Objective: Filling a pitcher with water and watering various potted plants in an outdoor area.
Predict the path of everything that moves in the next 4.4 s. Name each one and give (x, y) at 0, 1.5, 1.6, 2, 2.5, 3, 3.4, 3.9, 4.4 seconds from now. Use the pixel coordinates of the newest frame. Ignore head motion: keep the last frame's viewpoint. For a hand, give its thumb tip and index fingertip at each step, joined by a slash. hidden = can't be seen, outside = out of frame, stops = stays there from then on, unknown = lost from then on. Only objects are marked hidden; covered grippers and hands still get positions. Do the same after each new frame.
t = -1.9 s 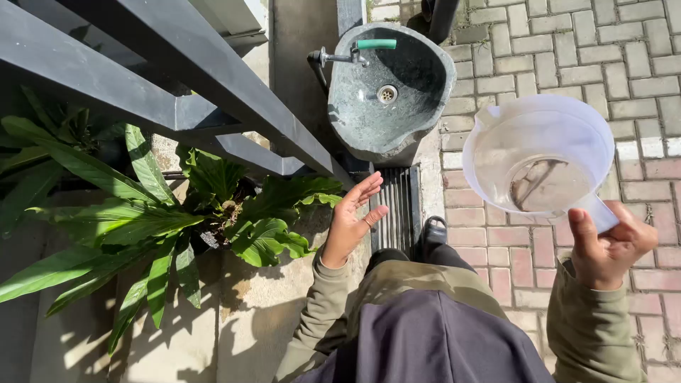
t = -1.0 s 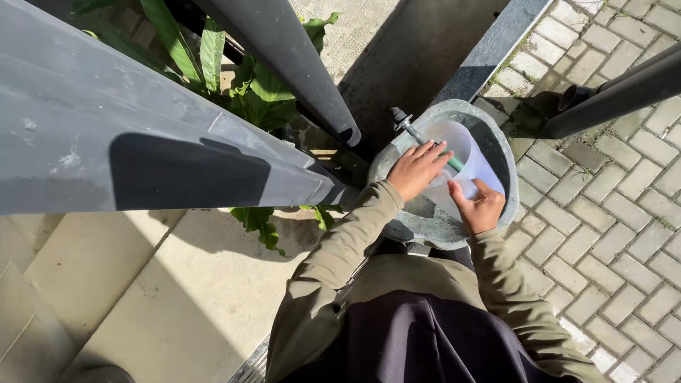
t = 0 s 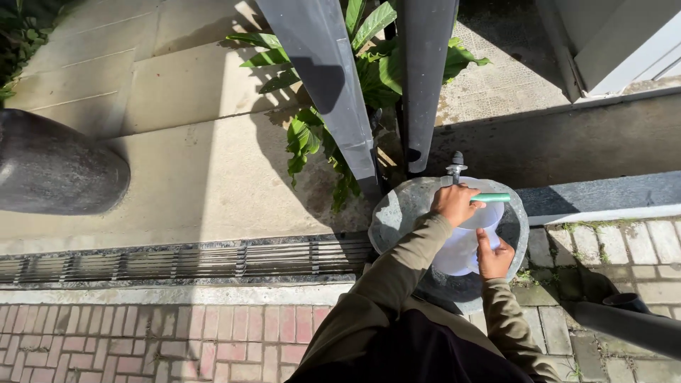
left hand: (482, 204)/(482, 194) (481, 196)/(484, 179) (479, 196)/(485, 182) (473, 196)/(479, 180) stops

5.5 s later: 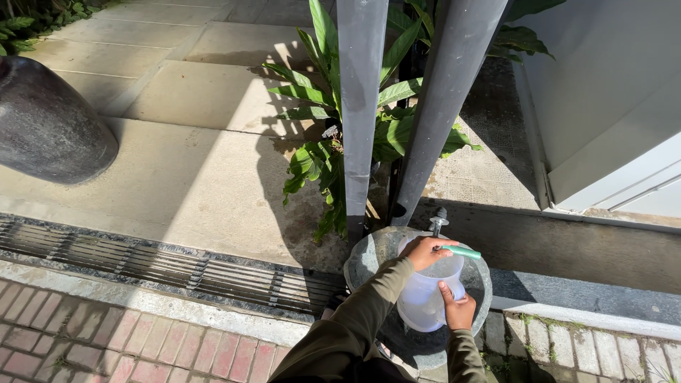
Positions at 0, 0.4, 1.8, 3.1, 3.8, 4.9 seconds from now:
right hand: (440, 283)/(458, 307) (440, 282)/(456, 307) (436, 285)/(448, 311) (433, 287)/(437, 303) stops

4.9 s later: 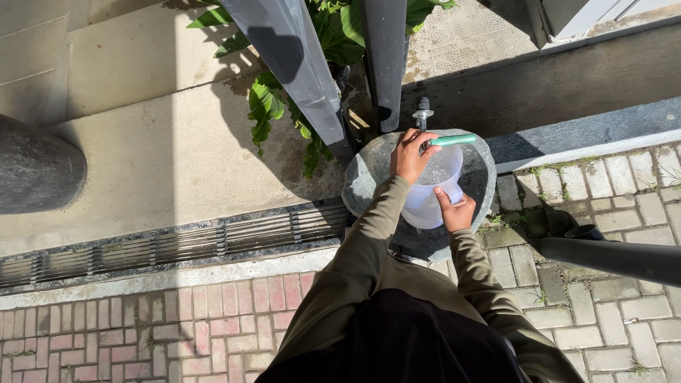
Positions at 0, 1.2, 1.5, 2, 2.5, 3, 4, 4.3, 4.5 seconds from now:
left hand: (440, 149)/(436, 136) (439, 143)/(427, 134) (439, 144)/(429, 135) (440, 145)/(433, 130) (426, 148)/(435, 132) stops

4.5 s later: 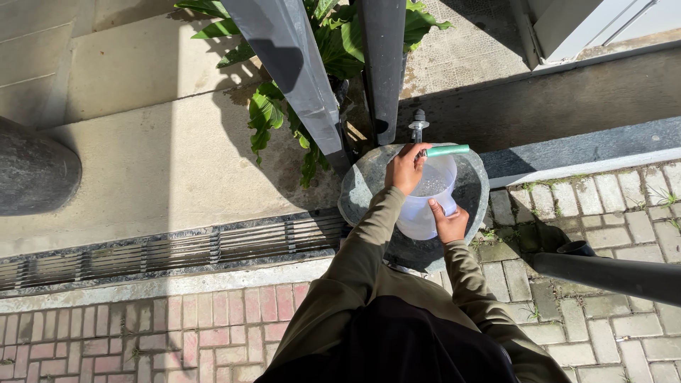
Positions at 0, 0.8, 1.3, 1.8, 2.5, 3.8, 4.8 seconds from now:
translucent plastic pitcher: (427, 196) (429, 195) (428, 195) (428, 196) (428, 195) (422, 195) (442, 243)
green tap lever: (447, 150) (449, 149) (448, 149) (448, 149) (447, 150) (444, 126) (408, 178)
left hand: (424, 159)/(431, 145) (425, 158)/(433, 145) (426, 157)/(433, 145) (426, 157)/(432, 145) (425, 157)/(432, 145) (420, 134)/(426, 123) (406, 174)/(411, 175)
right hand: (428, 201)/(436, 214) (429, 200)/(437, 214) (430, 201)/(439, 215) (430, 200)/(438, 215) (429, 201)/(438, 215) (426, 201)/(436, 218) (466, 285)/(471, 310)

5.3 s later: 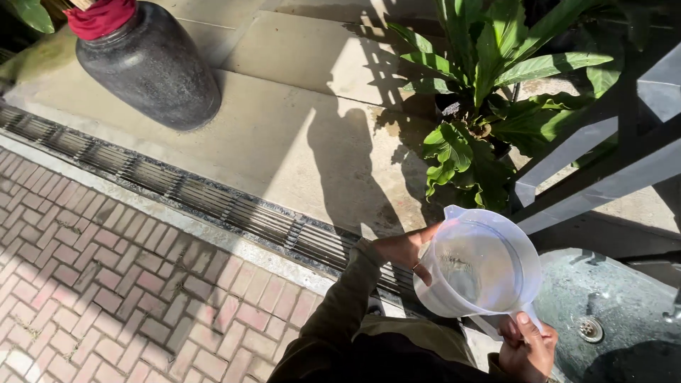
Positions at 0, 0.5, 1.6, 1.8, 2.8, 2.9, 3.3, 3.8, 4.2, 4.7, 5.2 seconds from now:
translucent plastic pitcher: (479, 264) (319, 147) outside outside outside outside outside outside outside outside outside
left hand: (429, 282)/(455, 218) (296, 175)/(276, 116) outside outside outside outside outside outside outside outside outside
right hand: (525, 318)/(534, 335) (363, 173)/(375, 175) outside outside outside outside outside unknown

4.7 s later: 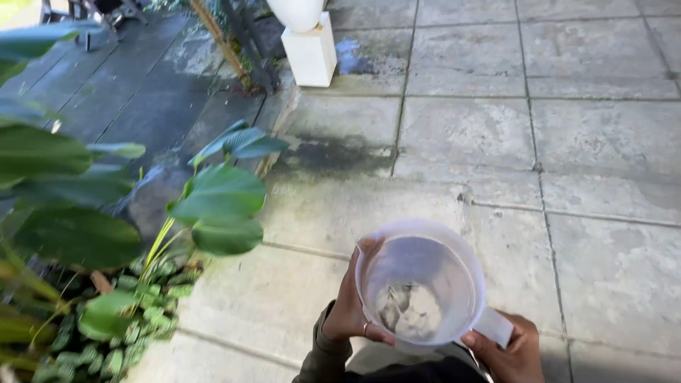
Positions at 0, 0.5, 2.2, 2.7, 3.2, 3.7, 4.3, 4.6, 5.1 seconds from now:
translucent plastic pitcher: (419, 285) (429, 88) outside outside outside outside outside outside outside
left hand: (388, 343)/(380, 238) (412, 93)/(400, 61) outside outside outside outside outside outside outside
right hand: (462, 334)/(492, 351) (457, 123)/(473, 130) unknown

